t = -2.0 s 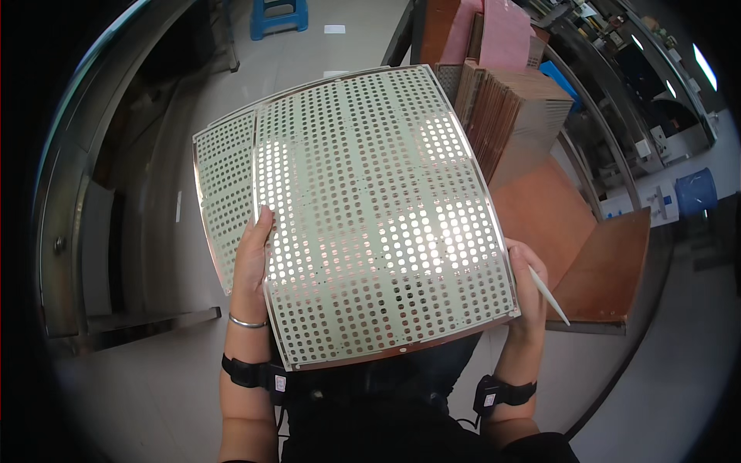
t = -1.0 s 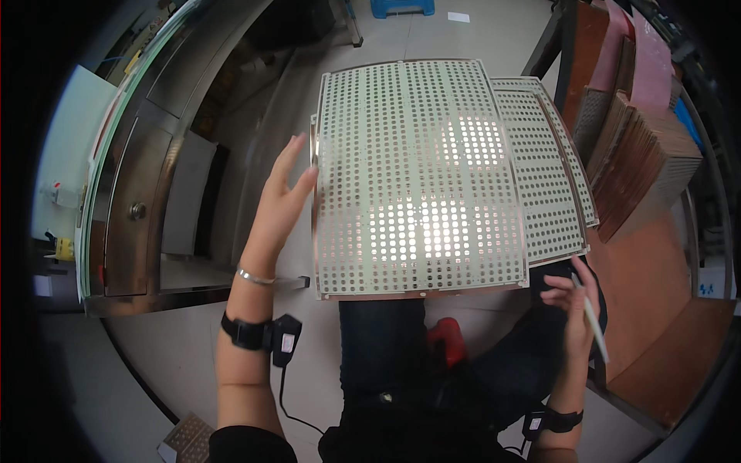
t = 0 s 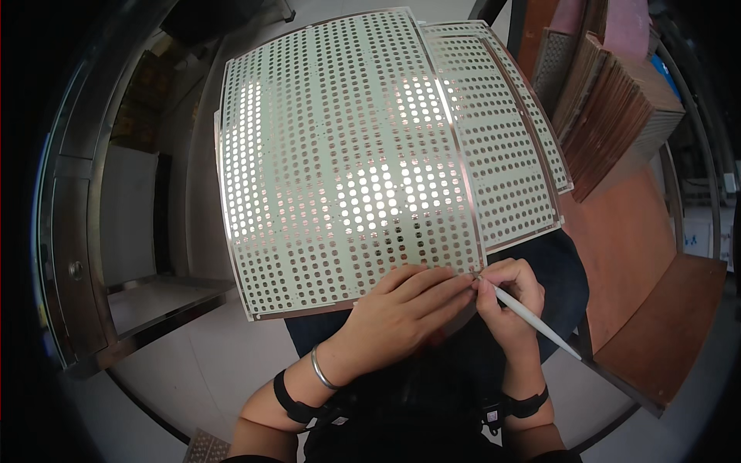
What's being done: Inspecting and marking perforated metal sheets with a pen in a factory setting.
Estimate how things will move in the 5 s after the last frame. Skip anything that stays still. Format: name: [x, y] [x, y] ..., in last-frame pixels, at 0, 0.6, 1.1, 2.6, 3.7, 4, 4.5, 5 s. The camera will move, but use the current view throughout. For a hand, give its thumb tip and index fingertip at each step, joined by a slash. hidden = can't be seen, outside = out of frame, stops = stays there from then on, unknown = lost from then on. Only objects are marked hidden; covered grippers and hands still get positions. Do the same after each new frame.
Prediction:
pale green perforated metal sheet: [345, 160] [347, 162] [346, 162] [373, 201] [458, 204] [467, 220] [449, 247] [460, 267]
white pen: [529, 317] [527, 320] [533, 316] [530, 334] [606, 365] [606, 388] [598, 405] [603, 407]
left hand: [437, 319]/[464, 295] [436, 312]/[455, 292] [436, 313]/[456, 295] [272, 289]/[277, 263] [280, 328]/[291, 296] [279, 325]/[289, 299] [242, 295]/[263, 284] [245, 306]/[273, 296]
right hand: [477, 281]/[487, 277] [479, 279]/[490, 279] [480, 279]/[489, 279] [507, 283]/[484, 273] [604, 315]/[578, 310] [619, 342]/[603, 318] [609, 365]/[596, 336] [616, 368]/[607, 336]

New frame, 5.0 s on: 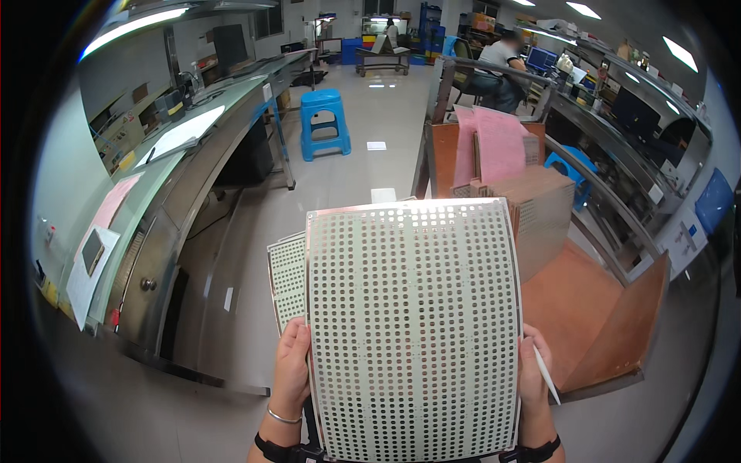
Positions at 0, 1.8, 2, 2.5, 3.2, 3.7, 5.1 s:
pale green perforated metal sheet: [415, 328] [449, 321] [443, 322] [449, 322] [461, 323] [462, 324] [434, 248]
white pen: [545, 373] [564, 351] [560, 351] [567, 350] [577, 346] [577, 348] [453, 403]
left hand: [302, 325]/[316, 325] [368, 318]/[374, 296] [365, 317]/[372, 295] [365, 316]/[371, 294] [362, 318]/[366, 298] [360, 321]/[362, 301] [401, 333]/[403, 308]
right hand: [527, 337]/[513, 327] [556, 304]/[540, 282] [548, 297]/[531, 276] [555, 321]/[539, 300] [560, 309]/[545, 291] [556, 313]/[544, 294] [440, 372]/[438, 346]

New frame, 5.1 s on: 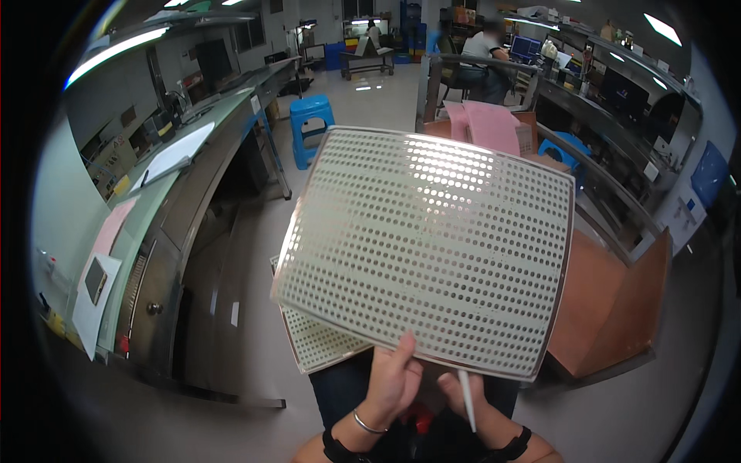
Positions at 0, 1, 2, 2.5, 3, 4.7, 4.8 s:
pale green perforated metal sheet: [434, 249] [484, 311] [480, 300] [496, 263] [504, 263] [573, 262] [574, 265]
white pen: [467, 399] [607, 335] [598, 347] [588, 356] [599, 344] [626, 325] [627, 322]
left hand: [409, 336]/[409, 311] [385, 428]/[396, 408] [387, 419]/[390, 410] [437, 375]/[445, 351] [452, 372]/[457, 369] [431, 331]/[442, 324] [428, 332]/[438, 325]
right hand: [451, 370]/[447, 345] [583, 300]/[561, 292] [573, 318]/[555, 309] [570, 335]/[563, 314] [582, 322]/[573, 301] [610, 299]/[610, 284] [610, 298]/[610, 285]

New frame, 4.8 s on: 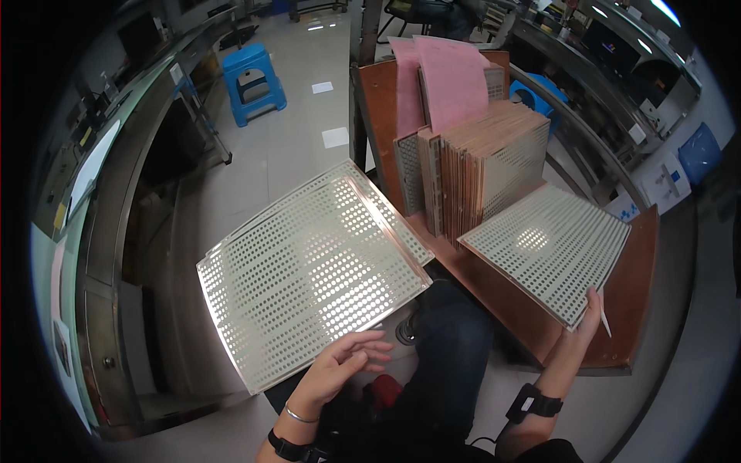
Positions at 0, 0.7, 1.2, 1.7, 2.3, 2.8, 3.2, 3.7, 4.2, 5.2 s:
pale green perforated metal sheet: [551, 249] [492, 188] stops
pale green perforated metal sheet: [310, 273] [310, 273] [299, 283] [293, 284] [276, 291] [302, 300] [339, 240] [359, 261] [362, 276] [362, 280]
white pen: [604, 318] [500, 253] [427, 319] [424, 320] [446, 323] [516, 289] [500, 317] [539, 301] [526, 305] [532, 327]
left hand: [367, 353]/[382, 334] [313, 343]/[323, 327] [240, 343]/[236, 328] [233, 341]/[232, 326] [213, 351]/[213, 331] [204, 351]/[211, 324] [284, 332]/[294, 300] [295, 310]/[306, 291] [302, 313]/[313, 298] [292, 316]/[303, 302]
right hand: [588, 288]/[590, 270] [477, 225]/[474, 210] [420, 290]/[413, 273] [415, 290]/[410, 275] [427, 293]/[423, 278] [481, 265]/[459, 255] [470, 285]/[458, 270] [504, 274]/[482, 271] [486, 280]/[470, 278] [491, 289]/[476, 284]

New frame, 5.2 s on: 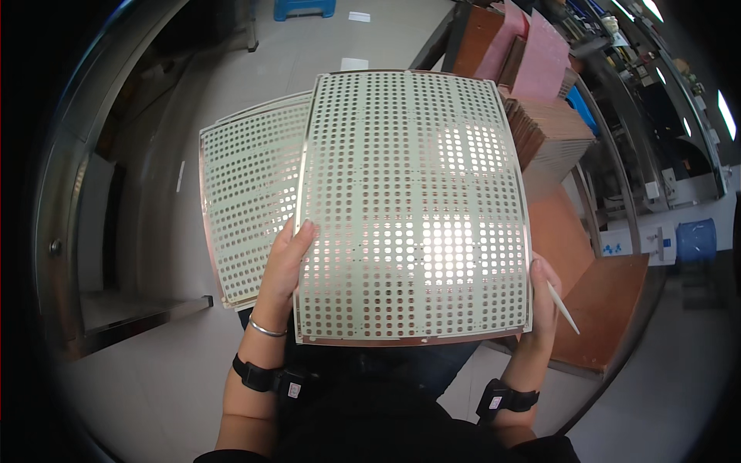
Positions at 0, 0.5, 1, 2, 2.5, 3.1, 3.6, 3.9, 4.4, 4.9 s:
pale green perforated metal sheet: [415, 203] [416, 198] [409, 188] [420, 174] [438, 166] [448, 160] [447, 165] [445, 171] [430, 170] [429, 172]
white pen: [562, 307] [559, 308] [553, 305] [549, 300] [556, 309] [552, 308] [554, 312] [555, 319] [555, 323] [556, 325]
left hand: [309, 222]/[322, 209] [308, 225]/[320, 209] [312, 230]/[320, 209] [335, 252]/[334, 220] [342, 261]/[343, 236] [343, 266]/[346, 247] [342, 265]/[343, 246] [337, 264]/[340, 240] [332, 262]/[335, 236] [331, 261]/[332, 230]
right hand: [539, 258]/[517, 249] [536, 260]/[514, 252] [533, 260]/[512, 251] [529, 260]/[513, 259] [541, 265]/[523, 267] [542, 267]/[525, 265] [541, 275]/[528, 273] [541, 281]/[527, 280] [542, 288]/[527, 285] [540, 291]/[524, 287]

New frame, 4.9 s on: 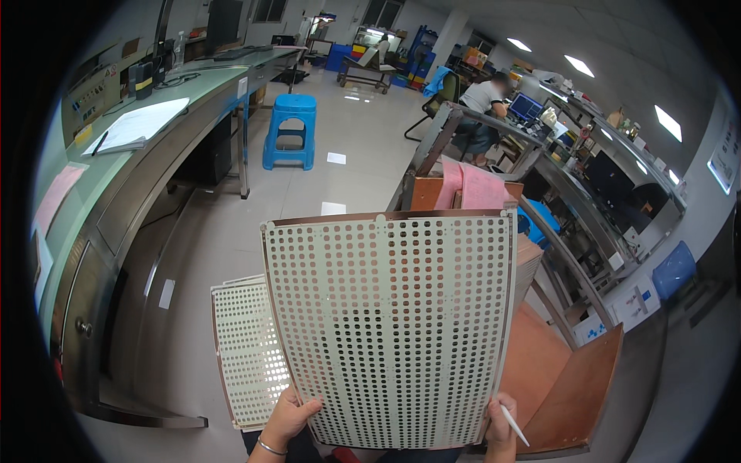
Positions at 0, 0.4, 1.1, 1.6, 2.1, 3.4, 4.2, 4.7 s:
pale green perforated metal sheet: [388, 333] [390, 332] [438, 273] [418, 350] [404, 310] [410, 312] [373, 375] [366, 383]
white pen: [514, 425] [514, 423] [554, 383] [544, 374] [548, 399] [536, 401] [498, 412] [404, 423]
left hand: [319, 400]/[319, 378] [319, 399]/[321, 381] [308, 345]/[313, 335] [306, 353]/[332, 335] [304, 344]/[324, 324] [317, 381]/[332, 354] [326, 404]/[330, 385] [306, 426]/[298, 400]
right hand: [492, 404]/[480, 403] [494, 401]/[482, 399] [556, 349]/[557, 334] [544, 334]/[536, 310] [530, 366]/[507, 362] [517, 369]/[504, 367] [487, 394]/[480, 383] [373, 415]/[370, 406]

